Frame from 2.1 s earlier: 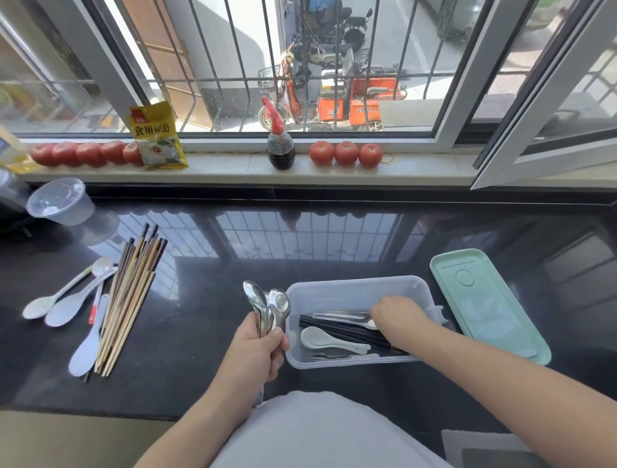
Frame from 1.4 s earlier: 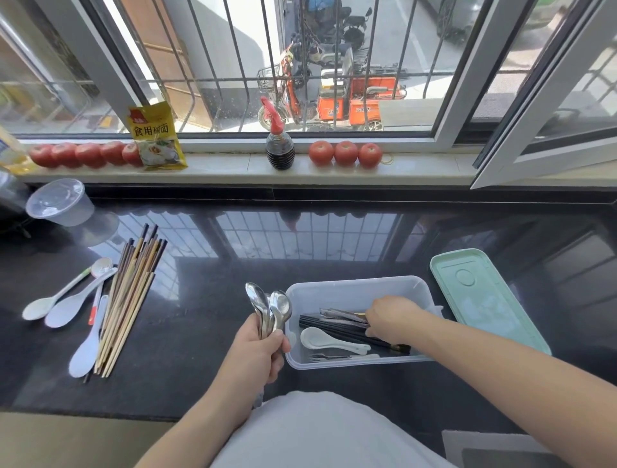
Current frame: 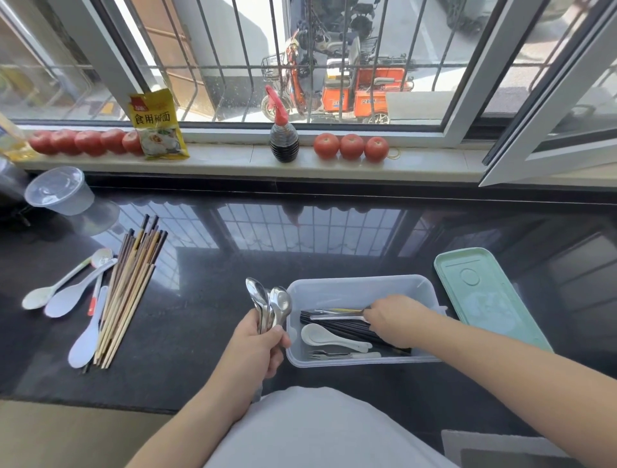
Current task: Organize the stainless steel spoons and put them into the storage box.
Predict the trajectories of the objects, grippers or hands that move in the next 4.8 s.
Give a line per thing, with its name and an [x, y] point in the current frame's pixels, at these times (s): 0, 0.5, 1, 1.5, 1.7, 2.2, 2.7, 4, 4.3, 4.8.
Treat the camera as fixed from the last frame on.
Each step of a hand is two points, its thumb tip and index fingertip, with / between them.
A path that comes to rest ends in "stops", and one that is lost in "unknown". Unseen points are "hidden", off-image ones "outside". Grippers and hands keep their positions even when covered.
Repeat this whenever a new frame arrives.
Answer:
bunch of stainless steel spoons: [267, 308] [299, 306] [260, 298] [272, 301] [298, 304] [297, 313] [273, 300] hidden hidden hidden
stainless steel spoon: hidden [323, 325] [351, 314] [354, 313] hidden hidden hidden hidden hidden hidden
stainless steel spoon: hidden hidden hidden hidden hidden [317, 323] [359, 314] hidden hidden hidden
stainless steel spoon: hidden hidden hidden hidden hidden hidden hidden [275, 309] [264, 304] [333, 333]
left hand: [277, 333]/[280, 327] [308, 329]/[317, 325] [273, 316]/[279, 316] [283, 315]/[288, 327] [301, 320]/[313, 327] [308, 345]/[308, 355] [286, 310]/[288, 324] [268, 310]/[293, 302] [273, 311]/[278, 321] [326, 337]/[314, 368]
right hand: [379, 320]/[383, 322] [318, 304]/[329, 316] [387, 316]/[375, 324] [389, 319]/[385, 324] [344, 299]/[339, 307] [319, 313]/[332, 318] [394, 312]/[387, 316] [398, 315]/[394, 319] [390, 309]/[382, 314] [338, 338]/[329, 326]

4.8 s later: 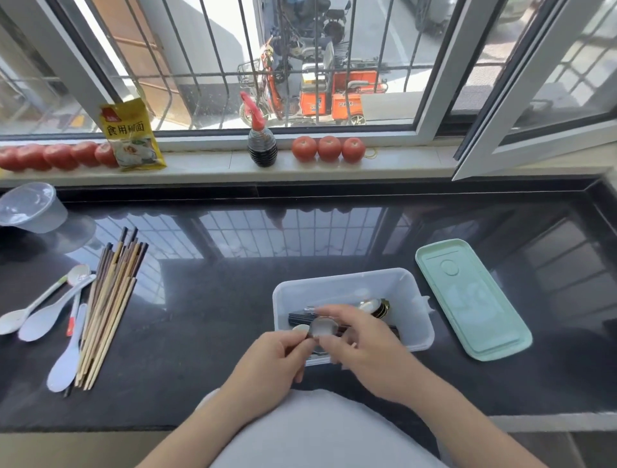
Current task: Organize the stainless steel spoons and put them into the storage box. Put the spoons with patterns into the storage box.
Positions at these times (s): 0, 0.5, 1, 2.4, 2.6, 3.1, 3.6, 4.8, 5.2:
stainless steel spoon: [319, 331] [349, 300] [334, 312] hidden hidden hidden hidden hidden hidden
green-handled patterned spoon: [31, 308] [31, 308] [31, 308] [31, 308] [31, 308] [50, 289] outside [27, 314] [187, 316]
red-handled patterned spoon: [76, 298] [76, 298] [76, 298] [76, 298] [76, 298] [76, 298] [70, 299] [112, 313] [349, 296]
left hand: [312, 336]/[303, 367] [260, 324]/[269, 305] [230, 348]/[245, 332] outside outside [39, 293]/[35, 294] outside [14, 331]/[31, 320] [182, 320]/[196, 329]
right hand: [324, 335]/[315, 324] [382, 296]/[370, 296] [367, 304]/[358, 307] [134, 325]/[120, 303] [126, 326]/[112, 309] [84, 322]/[92, 299] [55, 310]/[57, 313] [103, 329]/[95, 337] [354, 304]/[353, 311]

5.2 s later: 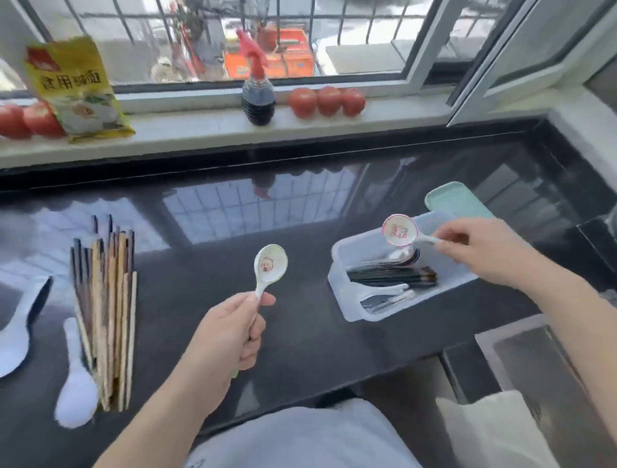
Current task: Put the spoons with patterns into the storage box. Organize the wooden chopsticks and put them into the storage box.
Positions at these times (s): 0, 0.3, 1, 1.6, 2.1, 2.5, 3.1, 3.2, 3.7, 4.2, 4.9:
green-handled patterned spoon: [258, 293] [304, 302] [336, 301] [437, 233] [390, 281] [379, 294] [396, 290] [400, 289] hidden hidden hidden
red-handled patterned spoon: [426, 238] [400, 277] [383, 296] [388, 297] [393, 298] [393, 298] [393, 298] [393, 298] hidden hidden hidden
light wooden chopstick: hidden hidden hidden hidden hidden hidden hidden hidden [115, 341] [118, 339] [127, 326]
left hand: [255, 299]/[272, 305] [294, 313]/[308, 315] [327, 308]/[339, 308] [423, 242]/[444, 257] [327, 308]/[339, 298] [328, 333]/[336, 322] [299, 337]/[310, 330] [284, 352]/[296, 344] outside/[2, 426] outside outside
right hand: [432, 245]/[433, 251] [412, 273]/[415, 279] [387, 296]/[382, 296] [421, 231]/[399, 245] [385, 280]/[399, 276] [383, 293]/[383, 284] [328, 266]/[341, 278] [283, 312]/[298, 324] [123, 324]/[133, 325] [127, 333]/[129, 337] [133, 324]/[137, 322]

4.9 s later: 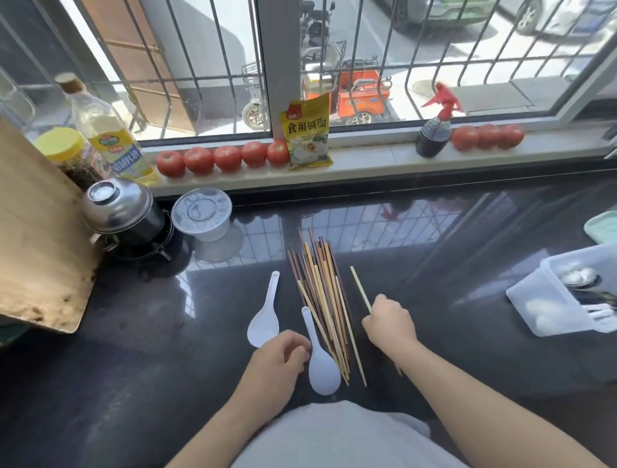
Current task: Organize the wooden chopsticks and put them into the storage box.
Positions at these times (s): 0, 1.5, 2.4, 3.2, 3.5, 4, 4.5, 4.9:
bunch of light wooden chopsticks: hidden [282, 314] [270, 318] [287, 319] [256, 330] [257, 330] [282, 330] [253, 325]
light wooden chopstick: [351, 330] [370, 312] hidden hidden hidden hidden hidden hidden
light wooden chopstick: hidden hidden [338, 305] [295, 301] hidden hidden hidden hidden
light wooden chopstick: hidden hidden hidden hidden [327, 320] [343, 294] [300, 326] hidden
left hand: [300, 349]/[311, 349] [280, 338]/[295, 333] [270, 344]/[287, 346] [288, 338]/[304, 347] [264, 347]/[278, 346] [266, 340]/[282, 335] [288, 348]/[305, 342] [265, 340]/[275, 338]
right hand: [372, 315]/[375, 313] [429, 263]/[417, 276] [339, 312]/[345, 315] [296, 294]/[288, 315] [326, 331]/[337, 330] [348, 300]/[336, 290] [297, 283]/[286, 302] [293, 294]/[287, 303]

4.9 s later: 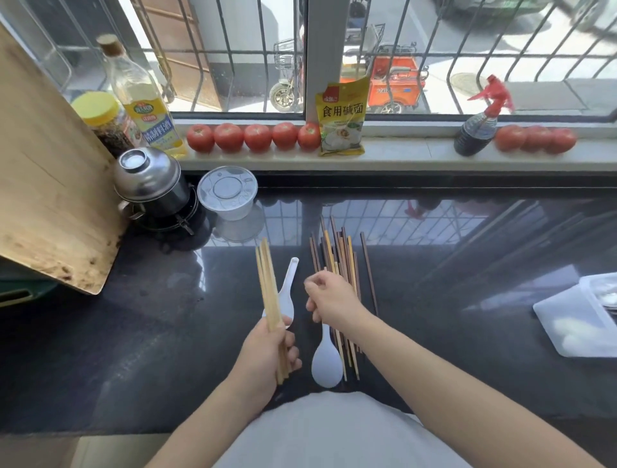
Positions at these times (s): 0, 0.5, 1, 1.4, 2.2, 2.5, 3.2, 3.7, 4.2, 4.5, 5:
bunch of light wooden chopsticks: [272, 309] [268, 317] [268, 309] [309, 306] [272, 324] [274, 321] [278, 310] [278, 318] [277, 317] [276, 311] [298, 311]
light wooden chopstick: hidden [334, 309] [359, 269] [329, 322] hidden hidden hidden hidden hidden hidden hidden
light wooden chopstick: hidden hidden hidden hidden [333, 295] [332, 296] [385, 275] hidden hidden hidden hidden
light wooden chopstick: hidden hidden hidden hidden hidden hidden hidden [350, 315] [369, 275] [393, 275] [321, 310]
left hand: [282, 325]/[292, 324] [275, 334]/[287, 332] [274, 323]/[286, 328] [301, 334]/[310, 344] [279, 347]/[288, 334] [279, 345]/[290, 333] [287, 324]/[298, 327] [288, 344]/[297, 332] [284, 332]/[295, 330] [290, 326]/[296, 332] [305, 332]/[316, 334]
right hand: [313, 282]/[306, 290] [344, 335]/[347, 337] [383, 296]/[386, 291] [335, 293]/[343, 307] [340, 312]/[338, 311] [337, 310]/[337, 314] [393, 249]/[384, 269] [343, 324]/[358, 328] [390, 305]/[387, 315] [450, 246]/[438, 258] [333, 238]/[332, 267]

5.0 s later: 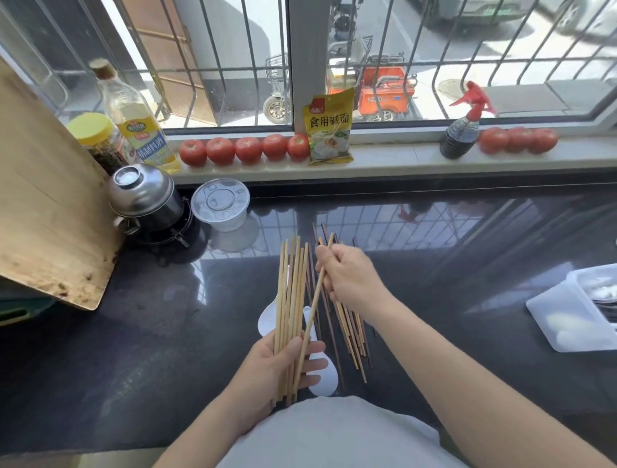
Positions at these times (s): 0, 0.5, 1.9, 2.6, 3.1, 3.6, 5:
pile of mixed wooden chopsticks: [342, 304] [342, 304] [346, 291] [358, 282] stops
bunch of light wooden chopsticks: [290, 317] [298, 313] [252, 333] [248, 342] [260, 333] [253, 336] [262, 325]
light wooden chopstick: [311, 315] [316, 298] hidden hidden hidden hidden hidden
left hand: [297, 337]/[309, 339] [314, 351]/[306, 366] [277, 341]/[260, 356] [274, 350]/[258, 365] [284, 348]/[268, 359] [278, 348]/[264, 363] [287, 332]/[290, 337]
right hand: [321, 244]/[321, 272] [284, 309]/[277, 312] [355, 311]/[373, 317] [344, 314]/[356, 285] [369, 309]/[368, 292] [360, 295]/[369, 297] [348, 309]/[357, 305]

